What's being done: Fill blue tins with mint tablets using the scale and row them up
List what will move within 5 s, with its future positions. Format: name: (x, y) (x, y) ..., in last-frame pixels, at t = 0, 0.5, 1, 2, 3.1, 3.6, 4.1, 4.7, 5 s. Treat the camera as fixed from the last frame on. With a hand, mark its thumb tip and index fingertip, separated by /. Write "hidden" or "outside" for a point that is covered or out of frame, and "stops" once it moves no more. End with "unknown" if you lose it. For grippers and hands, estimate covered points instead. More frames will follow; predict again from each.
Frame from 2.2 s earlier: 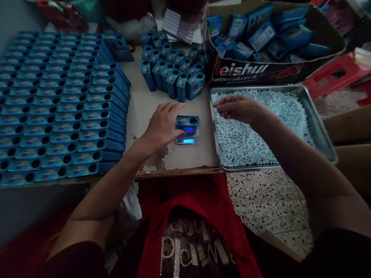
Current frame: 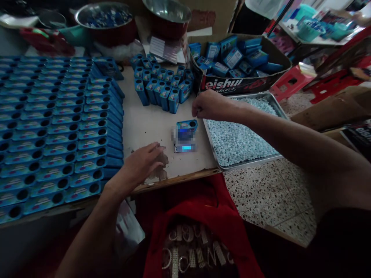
blue mint tin: (187, 130) (187, 130) (187, 130) (187, 130) (201, 118) (213, 118) (222, 124) (197, 122) (182, 129)
handful of mint tablets: hidden hidden hidden hidden (242, 122) (245, 112) (239, 111) (241, 115) (232, 118)
left hand: (158, 161)/(165, 151) (157, 158)/(161, 143) (166, 149)/(169, 134) (169, 145)/(170, 130) (197, 124)/(205, 119) (216, 124)/(208, 114) (223, 129)/(220, 118) (200, 126)/(188, 117) (188, 132)/(177, 124)
right hand: (198, 115)/(195, 117) (195, 117)/(193, 120) (196, 118)/(188, 121) (206, 116)/(204, 116) (238, 108)/(240, 117) (243, 98)/(244, 106) (237, 89)/(225, 98) (237, 108)/(241, 107) (215, 120)/(220, 123)

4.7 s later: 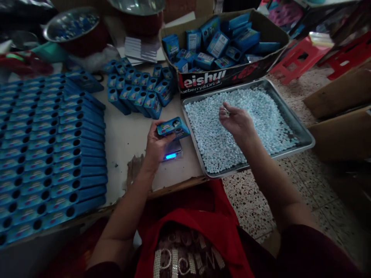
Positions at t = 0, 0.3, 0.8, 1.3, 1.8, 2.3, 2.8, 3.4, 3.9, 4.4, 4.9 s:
blue mint tin: (173, 129) (159, 139) (161, 139) (161, 139) (161, 139) (48, 46) (81, 86) (76, 92) stops
blue mint tin: (153, 106) (153, 106) (153, 106) (153, 106) (153, 106) (153, 105) (160, 132) (162, 138) stops
handful of mint tablets: (226, 114) (214, 119) (192, 128) (180, 124) hidden hidden hidden hidden hidden hidden hidden
left hand: (177, 133)/(166, 124) (166, 141)/(156, 133) (138, 152)/(132, 143) (135, 151)/(129, 142) (166, 143)/(159, 126) (56, 55)/(29, 27) (92, 87)/(91, 84) (84, 113)/(80, 100) (138, 183)/(145, 178) (141, 155)/(142, 146) (152, 149)/(151, 141)
right hand: (220, 106)/(225, 104) (196, 124)/(201, 126) (180, 125)/(179, 123) (166, 121)/(167, 119) (190, 120)/(189, 119) (157, 100)/(156, 99) (166, 132)/(168, 133) (189, 123)/(191, 124) (212, 130)/(212, 130) (215, 128)/(214, 128) (167, 131)/(165, 133)

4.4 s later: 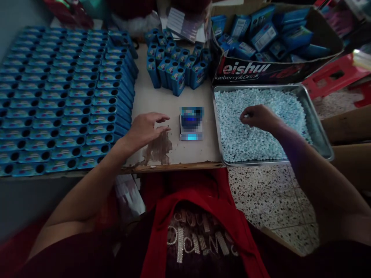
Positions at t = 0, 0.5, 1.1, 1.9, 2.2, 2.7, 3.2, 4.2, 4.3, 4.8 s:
left hand: (170, 128)/(171, 120) (179, 126)/(178, 119) (172, 122)/(171, 115) (197, 112)/(196, 108) (166, 110)/(163, 107) (168, 113)/(166, 107) (172, 113)/(167, 107) (174, 112)/(172, 103) (178, 113)/(175, 103) (171, 110)/(165, 108)
right hand: (243, 121)/(242, 121) (202, 111)/(199, 112) (193, 111)/(194, 110) (208, 106)/(204, 99) (197, 112)/(198, 109) (204, 108)/(197, 113) (210, 102)/(206, 104) (233, 121)/(236, 119) (231, 120)/(236, 117) (197, 114)/(200, 108)

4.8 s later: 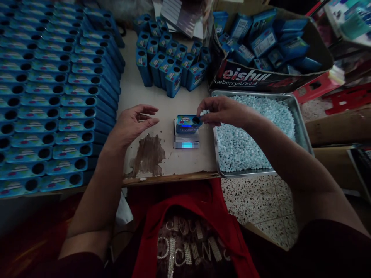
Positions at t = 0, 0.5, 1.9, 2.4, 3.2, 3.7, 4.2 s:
left hand: (165, 119)/(157, 113) (162, 121)/(155, 114) (182, 133)/(179, 105) (183, 131)/(180, 108) (161, 111)/(156, 107) (158, 112)/(160, 107) (158, 112)/(161, 107)
right hand: (194, 124)/(198, 117) (192, 124)/(195, 119) (191, 120)/(193, 114) (187, 123)/(191, 121) (173, 99)/(176, 97) (190, 108)/(190, 103) (222, 119)/(218, 117)

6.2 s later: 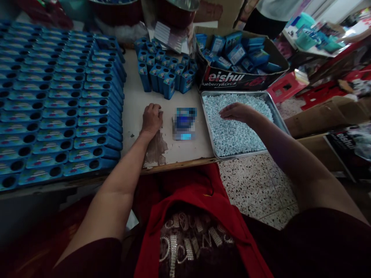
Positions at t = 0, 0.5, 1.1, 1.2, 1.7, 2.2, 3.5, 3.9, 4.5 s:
blue mint tin: (186, 117) (186, 117) (186, 117) (186, 117) (186, 117) (186, 117) (155, 115) (193, 143) (177, 130)
blue mint tin: (187, 80) (187, 80) (187, 80) (187, 80) (187, 81) (188, 88) (187, 121) stops
left hand: (161, 113)/(162, 111) (160, 113)/(162, 111) (161, 113)/(162, 111) (161, 113)/(162, 110) (160, 112)/(161, 112) (158, 104)/(156, 107) (159, 118)/(148, 106) (195, 147)/(191, 137) (179, 135)/(172, 123)
right hand: (217, 114)/(220, 114) (190, 112)/(193, 109) (195, 107)/(184, 104) (200, 102)/(190, 100) (199, 77)/(194, 73) (195, 89)/(193, 86) (192, 115)/(192, 114) (218, 122)/(215, 125) (217, 117)/(211, 120)

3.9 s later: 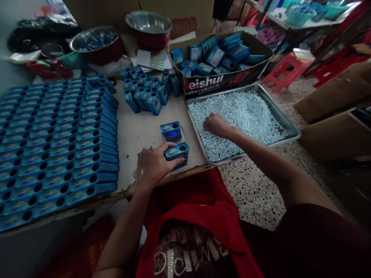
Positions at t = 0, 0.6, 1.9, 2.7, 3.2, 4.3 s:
blue mint tin: (177, 155) (156, 148) (100, 82) hidden hidden hidden
left hand: (182, 159)/(178, 149) (161, 151)/(154, 140) (101, 79)/(99, 82) (154, 152)/(155, 138) (160, 148)/(157, 136) (154, 147)/(153, 140)
right hand: (208, 127)/(206, 130) (192, 126)/(189, 130) (210, 110)/(209, 107) (210, 120)/(209, 121) (185, 120)/(186, 119) (185, 109)/(185, 110)

